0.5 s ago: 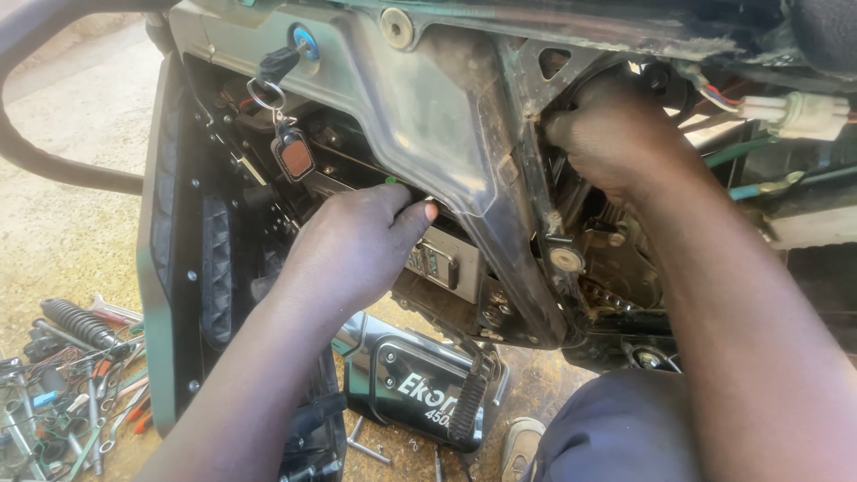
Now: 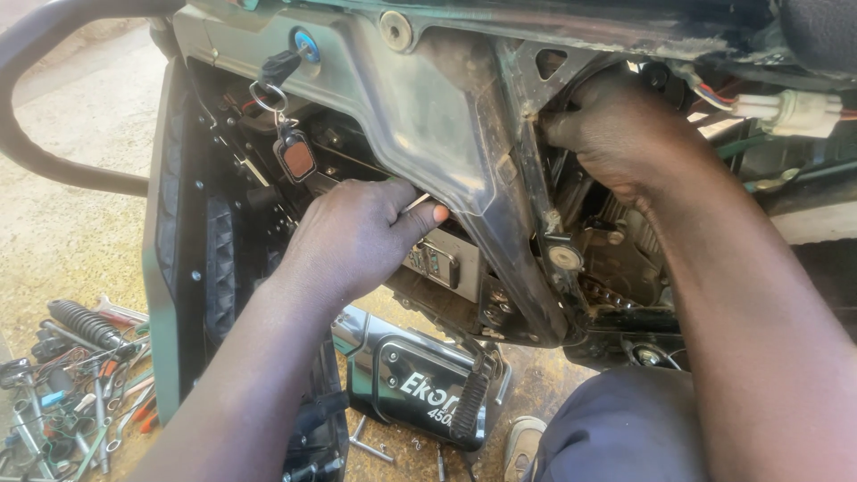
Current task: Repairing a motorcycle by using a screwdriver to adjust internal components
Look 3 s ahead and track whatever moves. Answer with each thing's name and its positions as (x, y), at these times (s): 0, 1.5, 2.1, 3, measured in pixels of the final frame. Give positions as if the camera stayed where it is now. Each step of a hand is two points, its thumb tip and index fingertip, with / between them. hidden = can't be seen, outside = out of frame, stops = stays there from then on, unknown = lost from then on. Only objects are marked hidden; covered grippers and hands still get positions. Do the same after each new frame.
thin metal hand tool: (416, 202) (430, 201) (426, 200) (434, 209)
left hand: (441, 208)/(382, 235) (441, 209)/(391, 245) (440, 210)/(395, 241) (450, 215)/(397, 258)
right hand: (537, 136)/(514, 103) (547, 129)/(565, 120) (547, 134)/(547, 134) (547, 134)/(551, 139)

